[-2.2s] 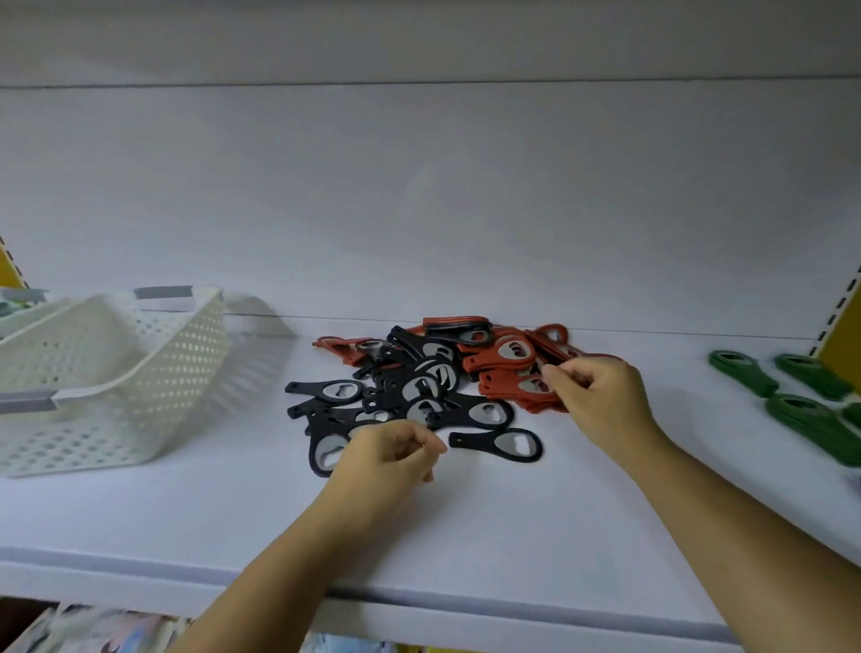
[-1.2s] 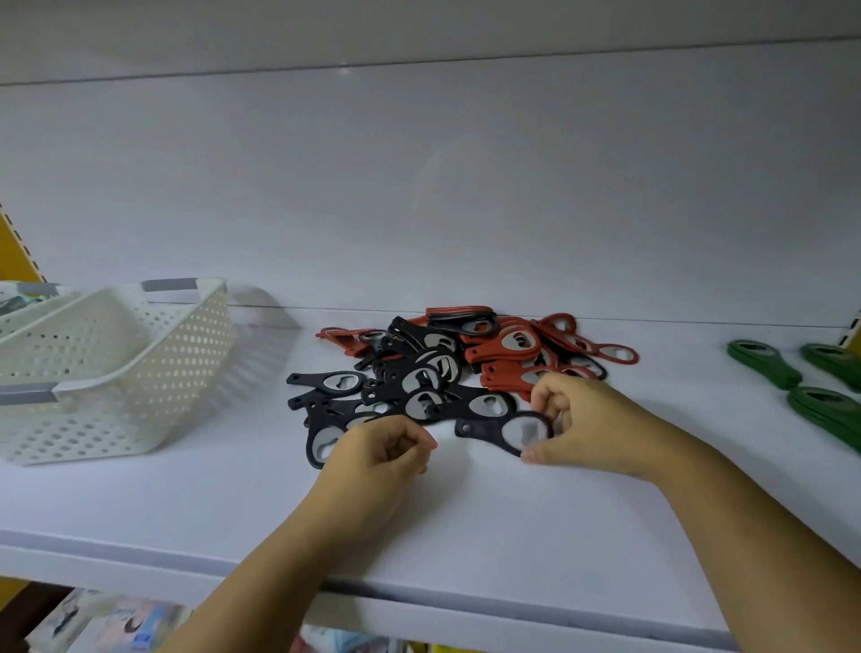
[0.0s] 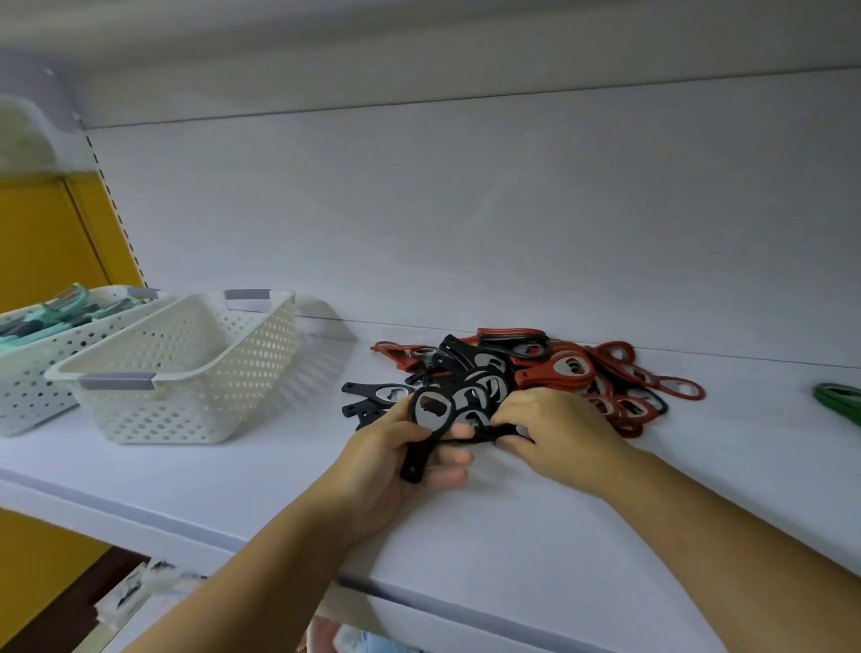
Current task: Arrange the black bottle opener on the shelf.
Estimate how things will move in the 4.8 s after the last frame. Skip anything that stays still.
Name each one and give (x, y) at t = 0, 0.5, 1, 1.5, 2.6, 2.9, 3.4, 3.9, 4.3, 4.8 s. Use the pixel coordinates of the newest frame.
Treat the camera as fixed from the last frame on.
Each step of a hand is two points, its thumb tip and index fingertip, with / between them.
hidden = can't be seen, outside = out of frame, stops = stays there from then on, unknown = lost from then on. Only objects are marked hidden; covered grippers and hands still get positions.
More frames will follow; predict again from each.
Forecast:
stack of black bottle openers: (425, 428) (420, 440) (385, 458) (399, 462) (428, 453) (417, 450) (422, 458) (417, 468) (433, 461) (471, 431)
left hand: (427, 431)/(459, 400) (416, 379)/(473, 404) (404, 432)/(410, 392) (406, 409)/(437, 410) (440, 458)/(454, 436) (451, 481)/(450, 427) (434, 456)/(455, 430) (448, 427)/(466, 411) (467, 468)/(475, 394) (490, 436)/(479, 368)
right hand: (490, 430)/(479, 419) (459, 429)/(446, 425) (524, 399)/(518, 393) (475, 421)/(473, 421) (504, 406)/(498, 390) (547, 442)/(555, 443) (546, 432)/(548, 447) (497, 399)/(487, 410) (468, 419)/(459, 389) (464, 487)/(471, 496)

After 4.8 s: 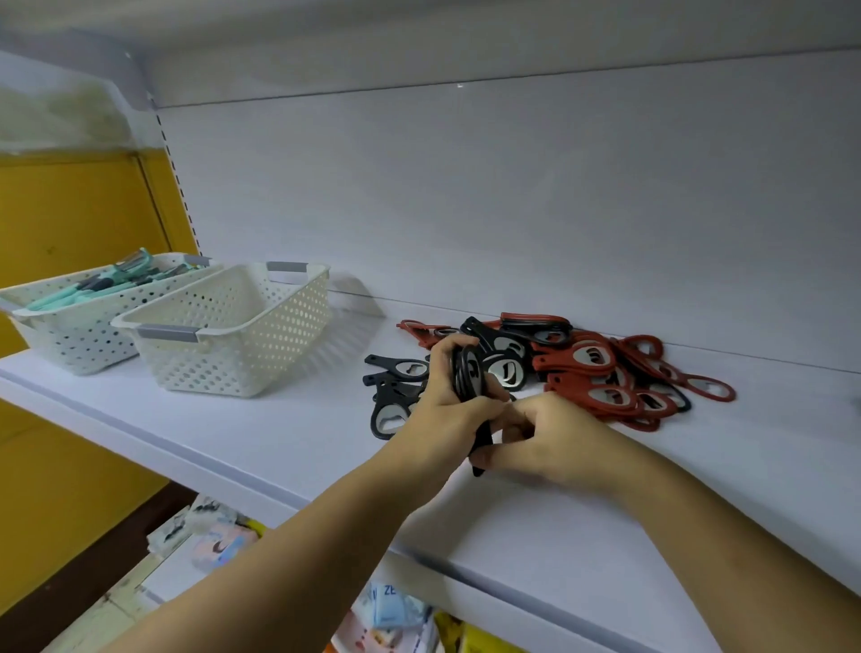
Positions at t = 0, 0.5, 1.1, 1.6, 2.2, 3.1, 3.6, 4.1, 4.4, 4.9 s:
stack of black bottle openers: (472, 401) (516, 426) (499, 425) (502, 419) (762, 443) (809, 393) (809, 398) (781, 396) stops
left hand: (495, 412)/(490, 345) (526, 440)/(542, 351) (518, 449)/(533, 385) (540, 435)/(556, 379) (760, 439)/(791, 391) (716, 486)/(745, 463) (697, 462)/(735, 459) (624, 412)/(647, 415) (390, 384)/(415, 381) (338, 385)/(351, 377)
right hand: (463, 454)/(468, 462) (488, 469)/(492, 460) (491, 483)/(509, 472) (513, 479)/(542, 495) (723, 496)/(791, 539) (821, 436)/(856, 425) (795, 399)/outside (649, 412)/(689, 443) (505, 412)/(508, 427) (375, 417)/(414, 405)

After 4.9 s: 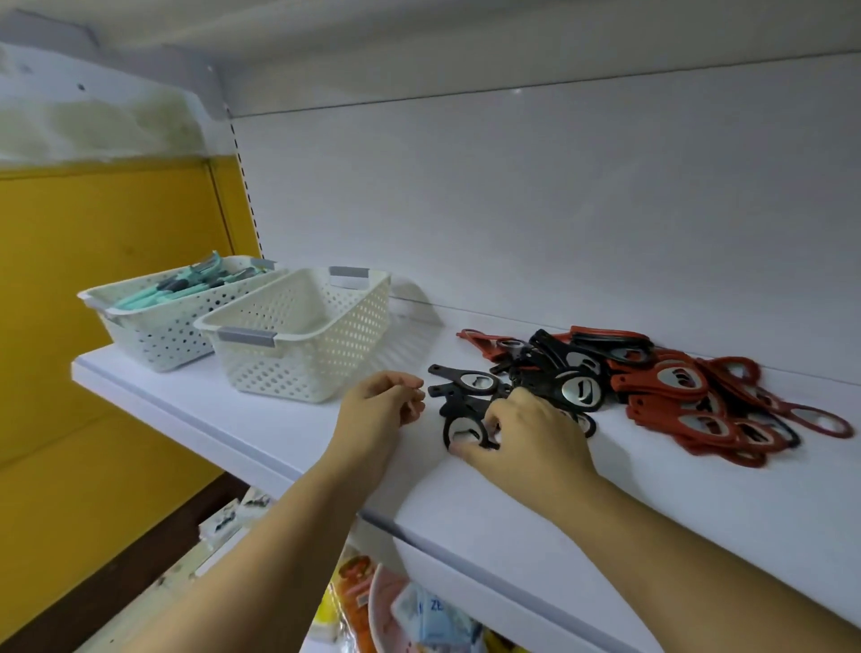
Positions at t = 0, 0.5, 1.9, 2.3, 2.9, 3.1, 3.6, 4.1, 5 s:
stack of black bottle openers: hidden (479, 425) (477, 440) (457, 424) (468, 429) (464, 433) (471, 433) (472, 433) (483, 437)
left hand: (407, 396)/(422, 389) (425, 367)/(445, 375) (494, 439)/(513, 413) (468, 420)/(489, 400) (478, 430)/(499, 406) (476, 413)/(502, 408) (482, 433)/(502, 409) (483, 431)/(501, 410) (502, 445)/(509, 412)
right hand: (449, 432)/(485, 422) (493, 399)/(490, 407) (502, 399)/(498, 399) (510, 443)/(492, 431) (610, 342)/(593, 354) (553, 365)/(538, 369) (557, 413)/(560, 399) (568, 368)/(558, 365) (505, 388)/(497, 377)

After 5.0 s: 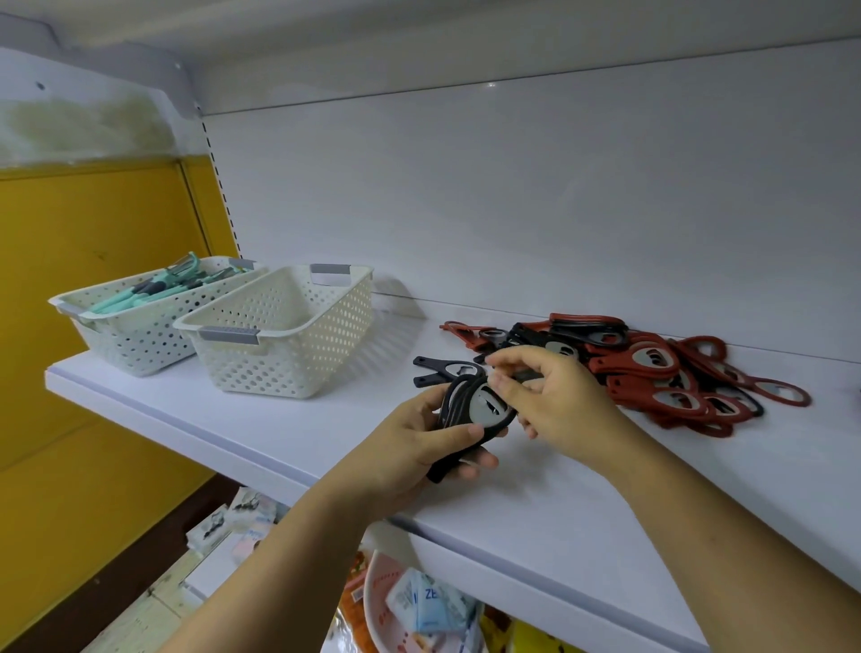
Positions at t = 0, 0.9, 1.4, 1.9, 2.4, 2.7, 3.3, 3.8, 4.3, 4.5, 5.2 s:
stack of black bottle openers: (468, 421) (470, 400) (506, 410) (492, 409) (547, 385) (757, 446) outside outside outside outside hidden
left hand: (486, 427)/(493, 396) (498, 376)/(510, 398) (509, 420)/(510, 324) (502, 431)/(513, 371) (550, 392)/(553, 335) (728, 447)/(724, 371) (740, 474)/(759, 470) (734, 463)/(761, 470) (609, 432)/(628, 436) (489, 418)/(507, 421) (476, 413)/(490, 417)
right hand: (488, 373)/(479, 363) (462, 437)/(464, 439) (475, 446)/(496, 447) (475, 462)/(503, 457) (532, 423)/(570, 435) (709, 478)/(753, 502) outside outside (646, 410)/(666, 436) (582, 381)/(580, 393) (556, 374)/(565, 350)

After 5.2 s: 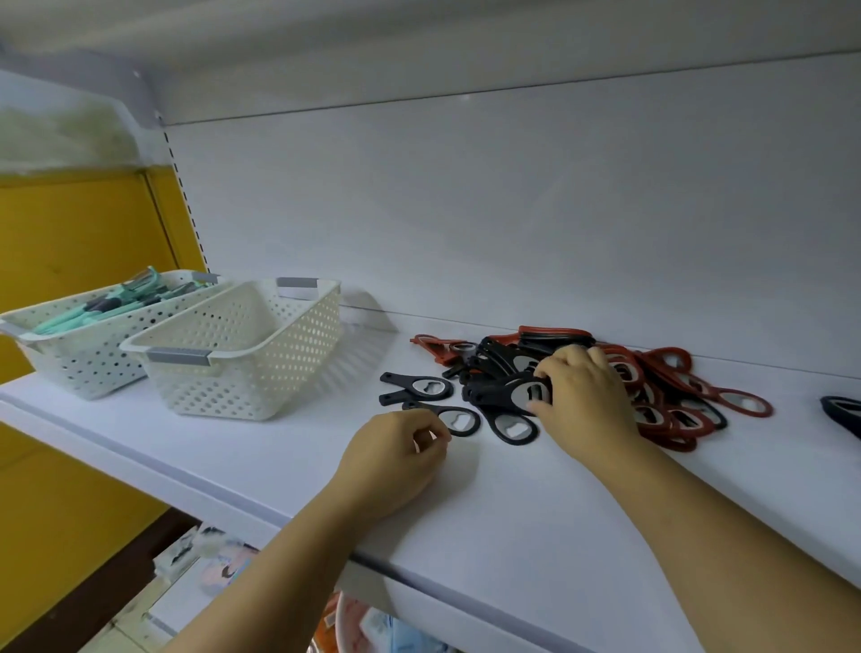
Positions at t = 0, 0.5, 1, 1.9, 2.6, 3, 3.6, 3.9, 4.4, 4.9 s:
stack of black bottle openers: (511, 394) (482, 431) (438, 432) (445, 449) (457, 448) (458, 450) (455, 451) (452, 454) (457, 451) (459, 450)
left hand: (439, 433)/(453, 437) (495, 448)/(514, 436) (450, 452)/(477, 428) (459, 427)/(486, 424) (468, 456)/(489, 428) (466, 455)/(490, 429) (456, 460)/(488, 428) (458, 423)/(491, 428) (462, 448)/(485, 424) (460, 446)/(484, 424)
right hand: (523, 389)/(532, 364) (483, 381)/(470, 390) (494, 430)/(532, 428) (514, 378)/(494, 379) (520, 422)/(536, 422) (518, 428)/(525, 430) (542, 382)/(533, 389) (503, 393)/(486, 395) (543, 392)/(535, 367) (521, 401)/(520, 391)

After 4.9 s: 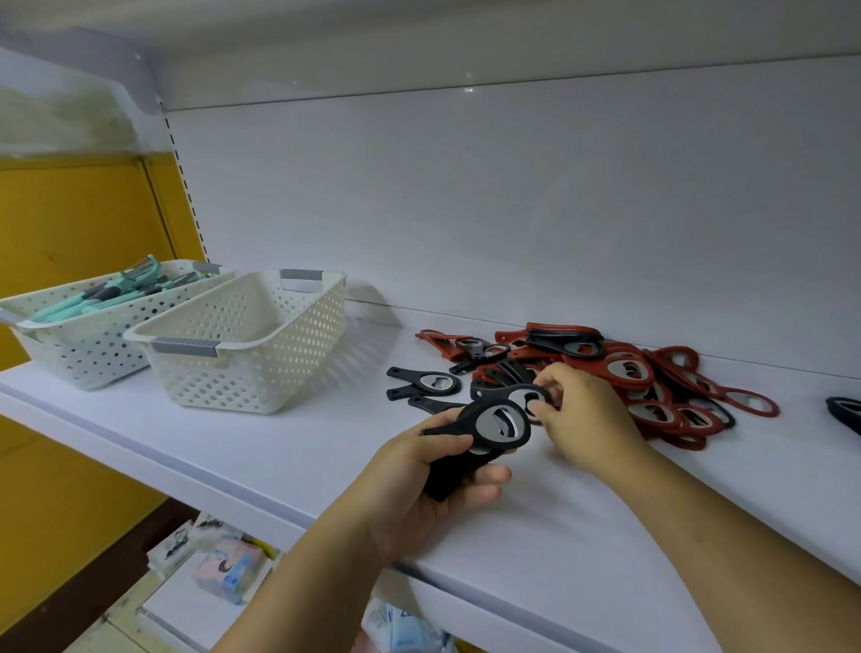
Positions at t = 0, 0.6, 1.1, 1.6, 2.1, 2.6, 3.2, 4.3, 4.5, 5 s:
stack of black bottle openers: (474, 446) (472, 447) (488, 459) (460, 400) (500, 420) (518, 415) (511, 417) outside outside outside
left hand: (475, 442)/(499, 420) (473, 455)/(503, 424) (508, 409)/(550, 450) (493, 378)/(500, 388) (541, 423)/(526, 390) (519, 435)/(540, 341) (525, 417)/(529, 359) (837, 523)/(837, 480) (792, 508)/(812, 495) (758, 473)/(787, 482)
right hand: (531, 398)/(530, 388) (516, 393)/(501, 392) (492, 406)/(478, 400) (495, 413)/(493, 427) (488, 461)/(480, 441) (491, 447)/(501, 444) (503, 465)/(528, 469) outside outside outside

